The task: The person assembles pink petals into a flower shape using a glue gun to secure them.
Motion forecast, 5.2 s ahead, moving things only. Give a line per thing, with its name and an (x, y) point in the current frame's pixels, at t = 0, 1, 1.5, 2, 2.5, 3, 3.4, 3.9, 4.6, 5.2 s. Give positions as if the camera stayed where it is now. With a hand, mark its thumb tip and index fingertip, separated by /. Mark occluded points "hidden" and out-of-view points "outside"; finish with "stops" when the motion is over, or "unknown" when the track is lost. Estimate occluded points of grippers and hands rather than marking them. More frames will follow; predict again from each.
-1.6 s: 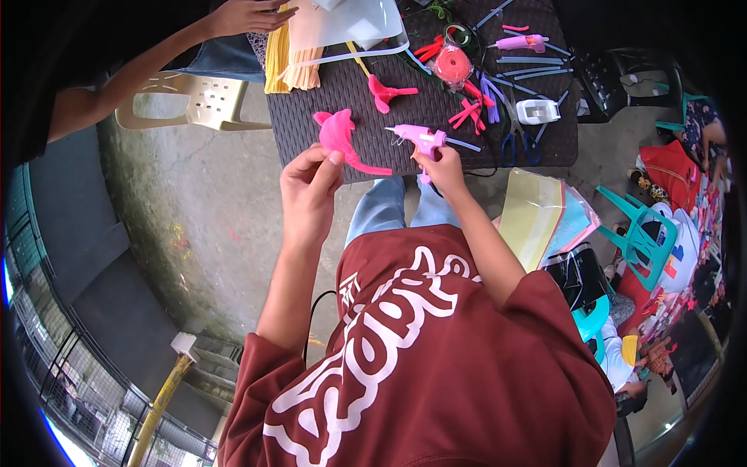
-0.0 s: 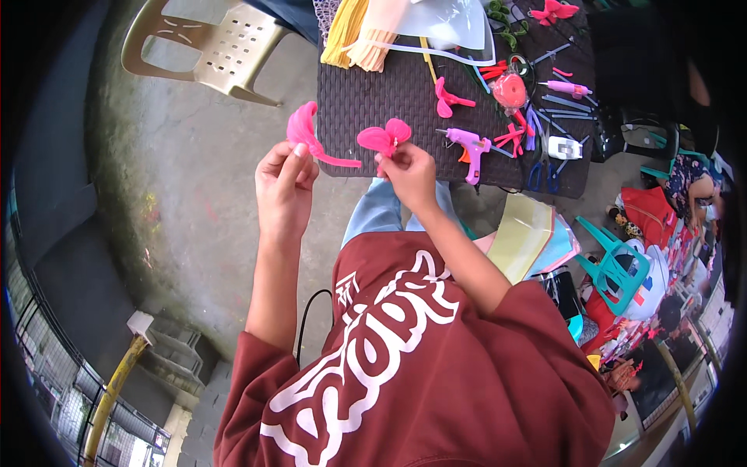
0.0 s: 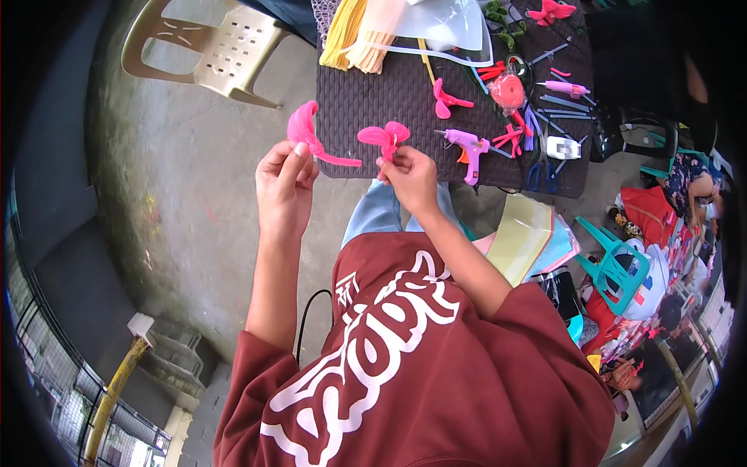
single pink petal: (305, 128) (323, 89) (361, 69) (361, 36) (459, 90) (475, 90) (488, 102) (500, 101) (506, 110) (506, 125)
pink flower with white stamens: (385, 138) (386, 220) (438, 224) (502, 235) (545, 164) (543, 146) (533, 137) (542, 136) (549, 153) (542, 168)
left hand: (302, 145)/(305, 150) (322, 105)/(323, 108) (358, 86)/(358, 87) (358, 51)/(358, 54) (456, 120)/(445, 125) (471, 122)/(459, 127) (486, 137)/(474, 142) (504, 140)/(492, 143) (506, 152)/(496, 154) (508, 167)/(497, 169)
right hand: (382, 159)/(384, 159) (403, 243)/(396, 227) (445, 260)/(435, 245) (474, 264)/(474, 248) (523, 187)/(518, 164) (525, 175)/(524, 154) (517, 171)/(519, 150) (521, 169)/(529, 152) (524, 175)/(534, 163) (516, 189)/(535, 184)

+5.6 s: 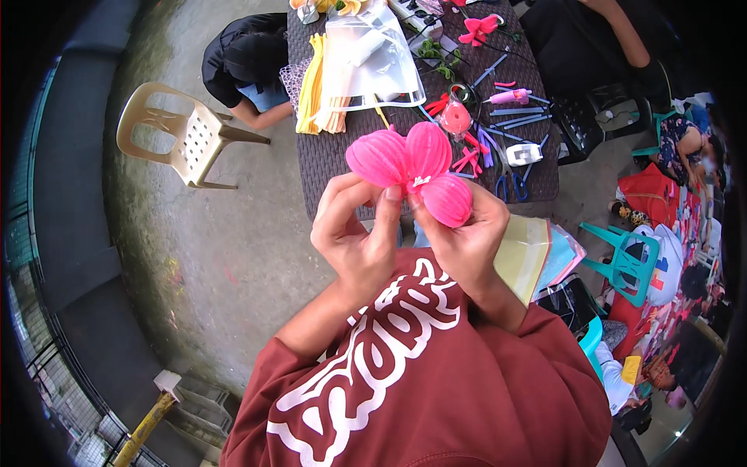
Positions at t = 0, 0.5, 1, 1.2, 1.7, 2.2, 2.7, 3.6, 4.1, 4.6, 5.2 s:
single pink petal: (378, 158) (383, 167) (383, 185) (380, 194) (376, 205) (374, 210) (371, 206) (375, 185) (379, 190) (375, 182) (377, 154)
pink flower with white stamens: (431, 176) (433, 187) (432, 205) (428, 214) (425, 217) (420, 222) (413, 215) (418, 192) (417, 191) (413, 189) (431, 164)
left hand: (394, 188)/(386, 184) (397, 202)/(390, 195) (399, 217)/(396, 203) (398, 222)/(395, 206) (394, 228)/(389, 213) (398, 232)/(394, 220) (397, 229)/(392, 217) (392, 212)/(388, 193) (395, 210)/(391, 182) (401, 203)/(399, 187) (400, 187)/(400, 170)
right hand: (414, 203)/(431, 193) (418, 211)/(432, 199) (427, 226)/(438, 211) (430, 233)/(437, 217) (429, 237)/(437, 222) (429, 241)/(436, 224) (421, 237)/(429, 219) (418, 216)/(428, 197) (419, 209)/(431, 190) (420, 210)/(428, 187) (430, 203)/(440, 175)

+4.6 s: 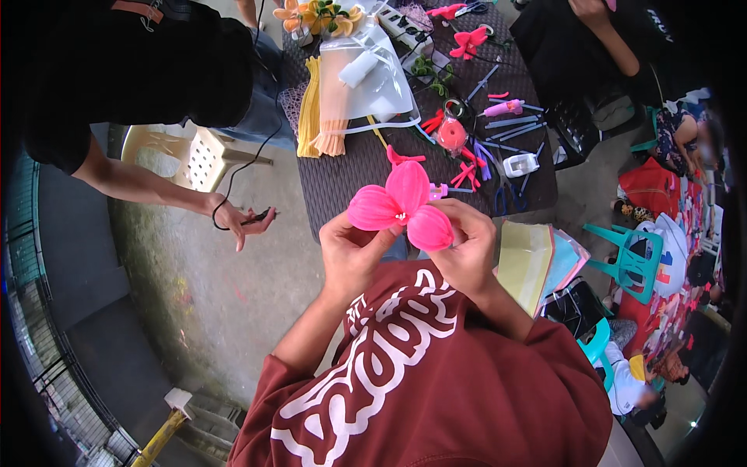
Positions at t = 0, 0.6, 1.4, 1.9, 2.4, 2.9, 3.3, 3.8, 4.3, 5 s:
single pink petal: (373, 208) (372, 185) (392, 189) (434, 164) (457, 170) (440, 172) (425, 181) (412, 182) stops
pink flower with white stamens: (410, 212) (423, 192) (434, 193) (464, 178) (477, 187) (460, 188) (446, 196) (427, 202) (417, 213) (418, 215)
pair of pink petals: (398, 156) (398, 156) (398, 156) (398, 156) (398, 152) (404, 161) (374, 195) (367, 182) (368, 207) (365, 213)
left hand: (398, 226)/(397, 211) (395, 216)/(394, 200) (413, 213)/(412, 198) (397, 196)/(393, 193) (415, 164)/(412, 165) (389, 179)/(389, 173) (369, 204)/(364, 195) (378, 196)/(369, 192) (388, 228)/(382, 210) (387, 234)/(370, 220)
right hand: (417, 233)/(423, 211) (424, 228)/(432, 202) (433, 224)/(441, 203) (457, 204)/(461, 180) (472, 203)/(478, 181) (454, 206)/(462, 184) (440, 214)/(448, 192) (419, 223)/(425, 198) (402, 235)/(412, 209) (402, 240)/(415, 212)

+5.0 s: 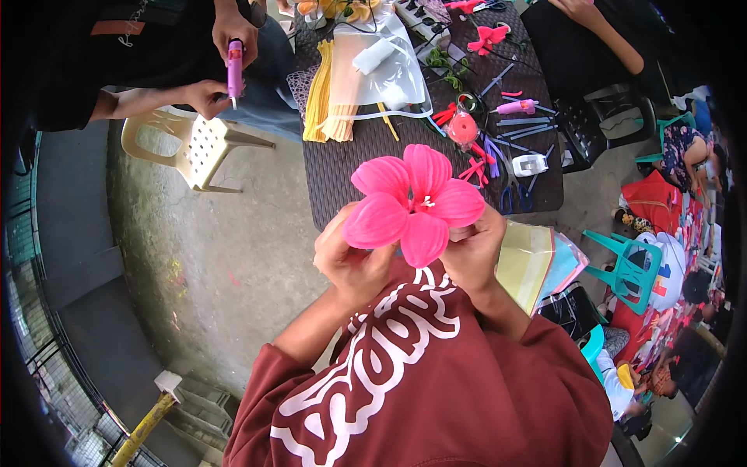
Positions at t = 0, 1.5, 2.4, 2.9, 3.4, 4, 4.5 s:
single pink petal: (427, 169) (446, 166) (422, 174) (371, 172) (380, 177) (373, 152) (394, 141)
pink flower with white stamens: (432, 208) (430, 203) (419, 215) (372, 210) (376, 216) (342, 182) (365, 173)
pair of pink petals: (379, 201) (380, 183) (375, 213) (328, 215) (330, 217) (306, 192) (322, 181)
left hand: (398, 225)/(382, 210) (402, 217)/(393, 197) (402, 232)/(385, 209) (370, 235)/(341, 217) (371, 241)/(353, 228) (333, 214)/(333, 189) (356, 201)/(356, 183)
right hand: (414, 232)/(429, 204) (415, 223)/(435, 195) (410, 236)/(425, 208) (412, 233)/(408, 216) (416, 241)/(411, 227) (405, 244)/(410, 244) (414, 237)/(418, 230)

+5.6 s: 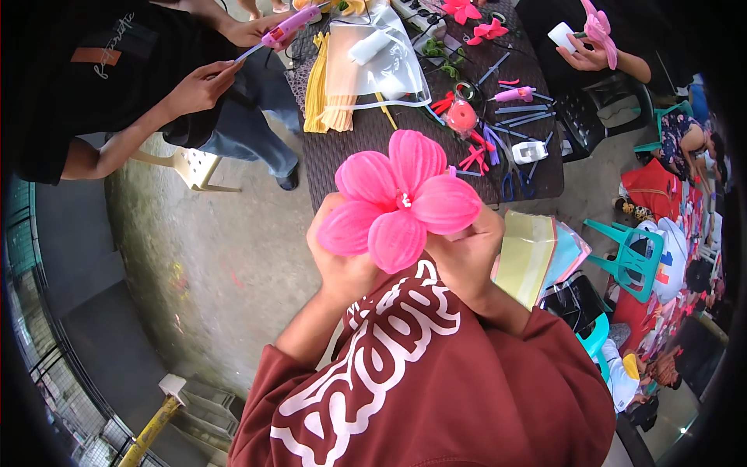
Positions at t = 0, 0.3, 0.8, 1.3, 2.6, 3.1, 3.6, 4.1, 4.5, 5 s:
single pink petal: (417, 158) (404, 158) (426, 154) (428, 152) (410, 142) (401, 146) (394, 146) (393, 142) (379, 129) (404, 145)
pink flower with white stamens: (409, 205) (412, 206) (433, 203) (437, 200) (411, 198) (404, 195) (401, 193) (399, 189) (387, 174) (392, 181)
pair of pink petals: (357, 203) (362, 218) (355, 214) (336, 220) (359, 195) (353, 194) (353, 197) (354, 191) (349, 178) (355, 161)
left hand: (397, 227)/(369, 207) (405, 231)/(373, 207) (384, 226)/(364, 214) (375, 224)/(346, 217) (385, 213)/(372, 200) (387, 215)/(374, 187) (386, 214)/(374, 185) (384, 207)/(376, 181) (373, 194)/(365, 173) (378, 194)/(364, 171)
right hand: (407, 233)/(420, 198) (401, 236)/(413, 202) (407, 229)/(423, 199) (415, 225)/(432, 194) (415, 215)/(420, 193) (407, 216)/(411, 191) (407, 214)/(407, 184) (407, 208)/(406, 173) (400, 192)/(393, 162) (399, 163)/(394, 173)

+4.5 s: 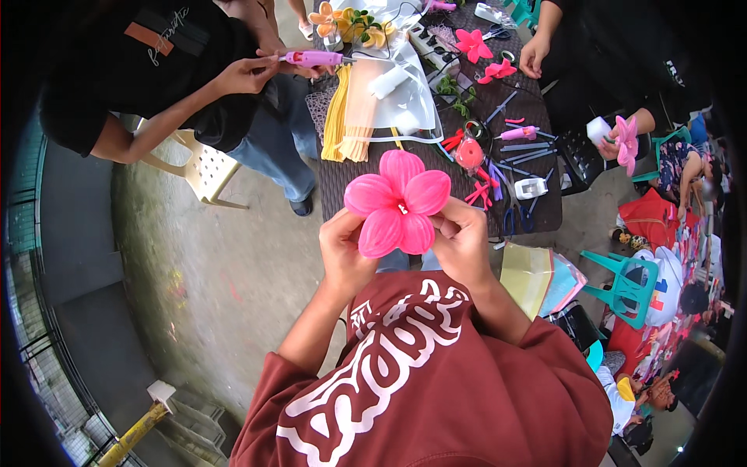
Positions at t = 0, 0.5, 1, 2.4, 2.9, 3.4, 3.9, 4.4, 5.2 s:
single pink petal: (402, 169) (422, 185) (416, 185) (409, 182) (394, 207) (393, 206) (391, 206) (395, 208) (395, 220)
pink flower with white stamens: (406, 210) (410, 216) (406, 220) (428, 210) (422, 221) (423, 220) (427, 212) (431, 210) (430, 225)
pair of pink petals: (376, 212) (381, 197) (376, 206) (370, 197) (401, 185) stops
left hand: (393, 228)/(387, 208) (396, 227)/(385, 205) (393, 229)/(378, 209) (374, 207)/(369, 208) (395, 198)/(402, 196) (397, 199)/(397, 179) (406, 227)/(404, 210) (406, 222)/(405, 210) (409, 234)/(409, 225)
right hand: (416, 227)/(412, 200) (418, 201)/(412, 209) (405, 199)/(405, 205) (426, 225)/(429, 205) (421, 236)/(426, 214) (422, 238)/(427, 216) (423, 228)/(423, 219) (425, 226)/(432, 217) (424, 237)/(435, 226)

